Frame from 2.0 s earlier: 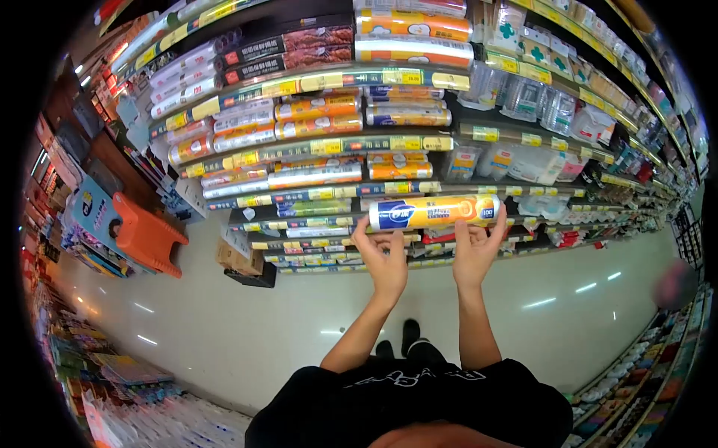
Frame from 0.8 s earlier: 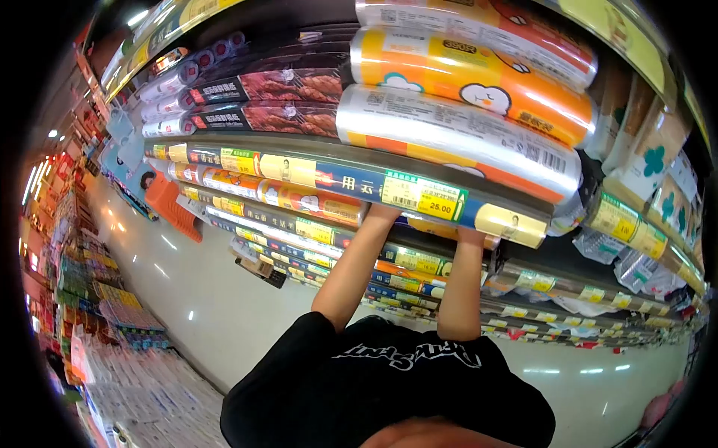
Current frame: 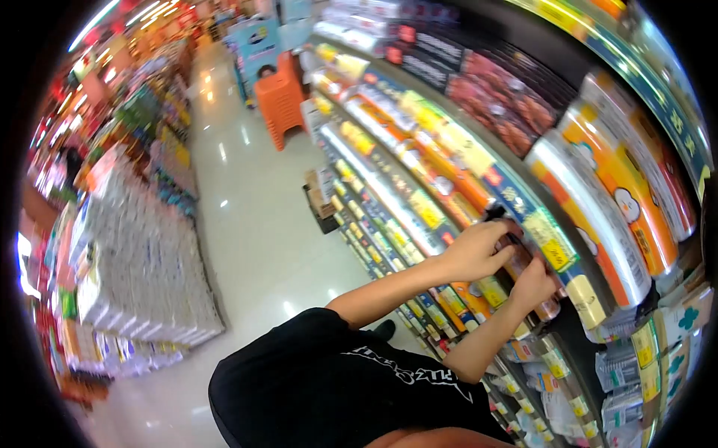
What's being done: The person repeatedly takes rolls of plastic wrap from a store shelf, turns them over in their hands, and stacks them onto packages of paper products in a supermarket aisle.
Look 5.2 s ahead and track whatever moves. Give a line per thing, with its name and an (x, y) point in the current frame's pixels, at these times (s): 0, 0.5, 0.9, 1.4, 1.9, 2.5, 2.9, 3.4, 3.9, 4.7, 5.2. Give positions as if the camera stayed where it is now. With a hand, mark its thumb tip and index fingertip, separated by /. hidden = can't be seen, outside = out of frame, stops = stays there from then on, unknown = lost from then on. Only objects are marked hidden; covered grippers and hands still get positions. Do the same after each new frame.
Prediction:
yellow and blue plastic wrap roll: hidden (84, 268) (84, 268) (84, 268) (84, 268) (84, 268) (84, 268) (81, 272) (75, 276) (176, 403) (342, 376)
left hand: (507, 251)/(517, 234) (290, 345)/(285, 318) (198, 357)/(188, 341) (154, 357)/(151, 349) (126, 340)/(128, 335) (75, 312)/(75, 309) (73, 284)/(71, 281) (73, 280)/(72, 279) (62, 286)/(58, 276) (131, 359)/(130, 308) (277, 322)/(280, 256)
right hand: (538, 243)/(557, 237) (248, 306)/(267, 283) (166, 369)/(163, 338) (129, 378)/(127, 360) (105, 343)/(109, 329) (89, 300)/(92, 283) (79, 280)/(84, 262) (79, 278)/(86, 260) (75, 295)/(77, 278) outside outside

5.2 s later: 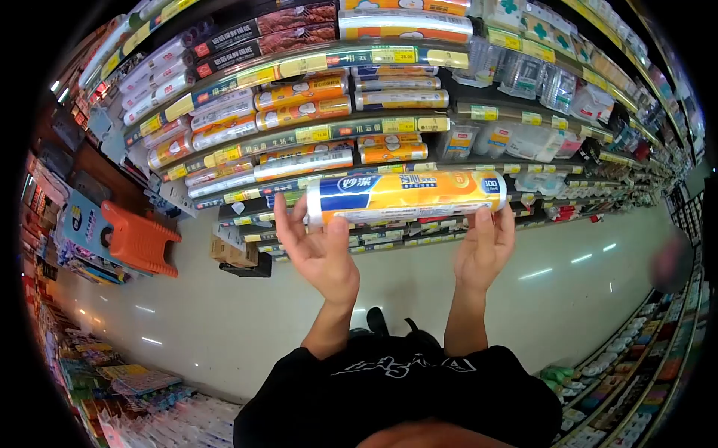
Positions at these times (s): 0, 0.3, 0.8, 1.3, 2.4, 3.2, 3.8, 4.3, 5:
yellow and blue plastic wrap roll: (406, 196) (401, 135) (402, 84) (398, 90) hidden hidden hidden hidden hidden
left hand: (337, 220)/(284, 194) (351, 150)/(320, 134) (375, 84)/(360, 79) (381, 91)/(368, 84) outside outside outside unknown
right hand: (482, 211)/(510, 186) (466, 147)/(481, 132) (439, 81)/(444, 79) (418, 84)/(421, 75) outside outside outside unknown

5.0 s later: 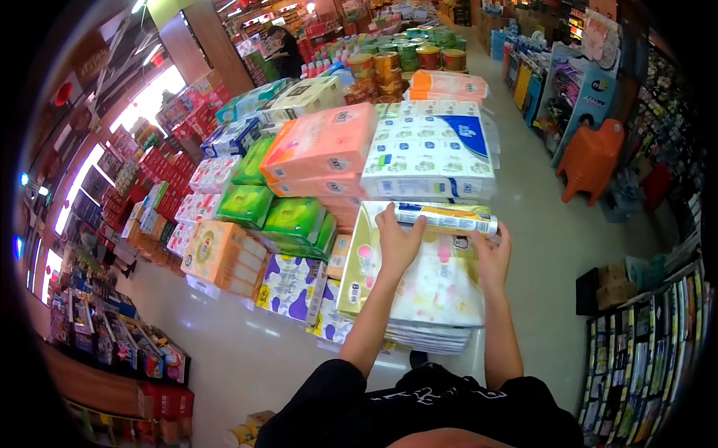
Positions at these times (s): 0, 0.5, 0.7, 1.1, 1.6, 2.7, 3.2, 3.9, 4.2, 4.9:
yellow and blue plastic wrap roll: (445, 218) (619, 335) (645, 410) hidden hidden hidden hidden hidden hidden hidden
left hand: (422, 220)/(390, 204) (590, 362)/(581, 341) (626, 425)/(631, 407) unknown
right hand: (474, 233)/(495, 220) (642, 381)/(663, 355) unknown

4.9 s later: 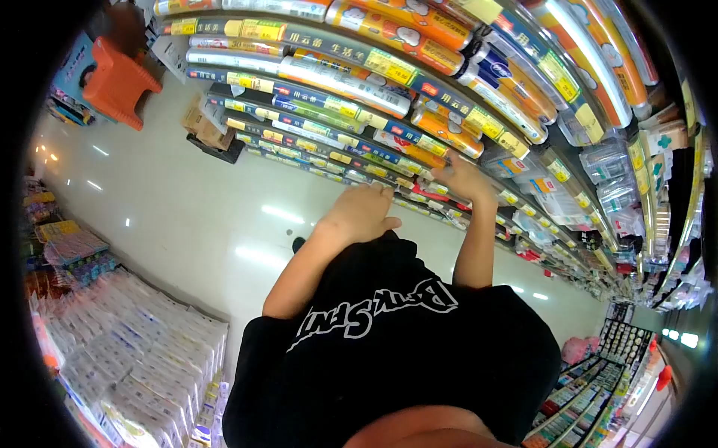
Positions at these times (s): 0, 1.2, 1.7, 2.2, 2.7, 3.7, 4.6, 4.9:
small orange cartoon plastic wrap roll: hidden (431, 178) (279, 333) (232, 416) outside (116, 428) (110, 423) (110, 423)
left hand: (396, 223)/(386, 192) (431, 199)/(390, 170) (296, 363)/(256, 370) (257, 432)/(247, 440) outside outside (130, 442)/(123, 440) (125, 436)/(119, 435)
right hand: (432, 170)/(446, 153) (448, 197)/(471, 170) (299, 348)/(290, 314) (234, 425)/(207, 415) outside (124, 437)/(112, 424) (132, 440)/(124, 431) (165, 424)/(158, 409)

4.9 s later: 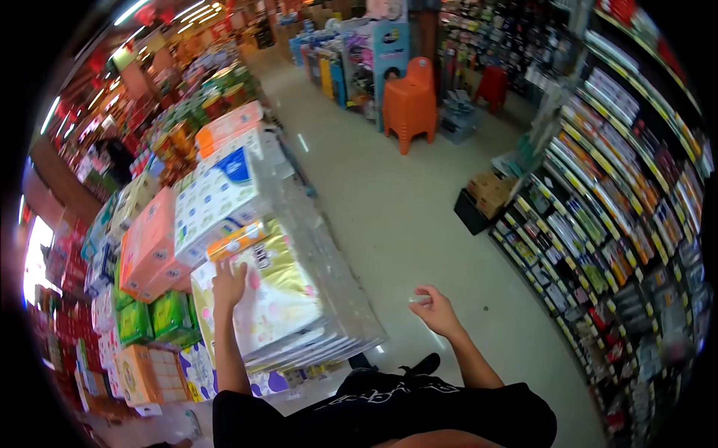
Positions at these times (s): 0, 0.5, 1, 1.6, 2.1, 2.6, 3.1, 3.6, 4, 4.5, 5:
small orange cartoon plastic wrap roll: hidden hidden (640, 246) (640, 246) (640, 246) (642, 251) (643, 255) (626, 254) (573, 281) (491, 329) (372, 329)
left hand: (244, 267)/(226, 258) (520, 318)/(518, 298) (553, 326)/(549, 313) (606, 297)/(602, 288) (628, 271)/(627, 258) (640, 241)/(640, 236) (644, 242)/(644, 233) (623, 265)/(615, 251) (579, 302)/(560, 310) (511, 350)/(482, 372) (365, 359)/(346, 365)
right hand: (411, 307)/(418, 290) (531, 352)/(541, 338) (557, 388)/(560, 392) (623, 313)/(628, 312) (636, 282)/(642, 282) (644, 255)/(644, 254) (642, 260)/(643, 262) (630, 260)/(637, 254) (589, 289)/(592, 260) (512, 330)/(512, 290) (409, 329)/(407, 304)

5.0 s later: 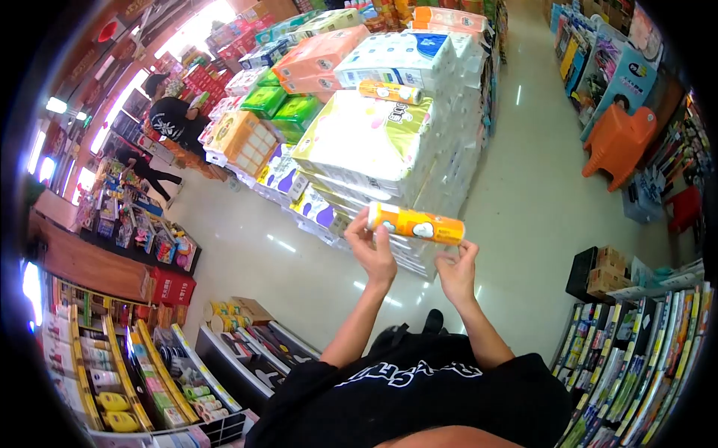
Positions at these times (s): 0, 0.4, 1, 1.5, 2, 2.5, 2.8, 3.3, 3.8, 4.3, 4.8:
small orange cartoon plastic wrap roll: (416, 224) (387, 148) (385, 102) stops
left hand: (383, 227)/(367, 216) (359, 143)/(344, 136) (369, 116)/(352, 96) (355, 131)/(347, 112) (375, 268)/(370, 247) (489, 338)/(504, 315) (524, 405)/(539, 390) outside/(570, 438) outside outside outside/(624, 446)
right hand: (439, 257)/(460, 240) (400, 171)/(425, 158) (393, 123)/(414, 105) (384, 123)/(408, 111) (468, 294)/(486, 280) (508, 391)/(523, 393) outside outside outside outside outside

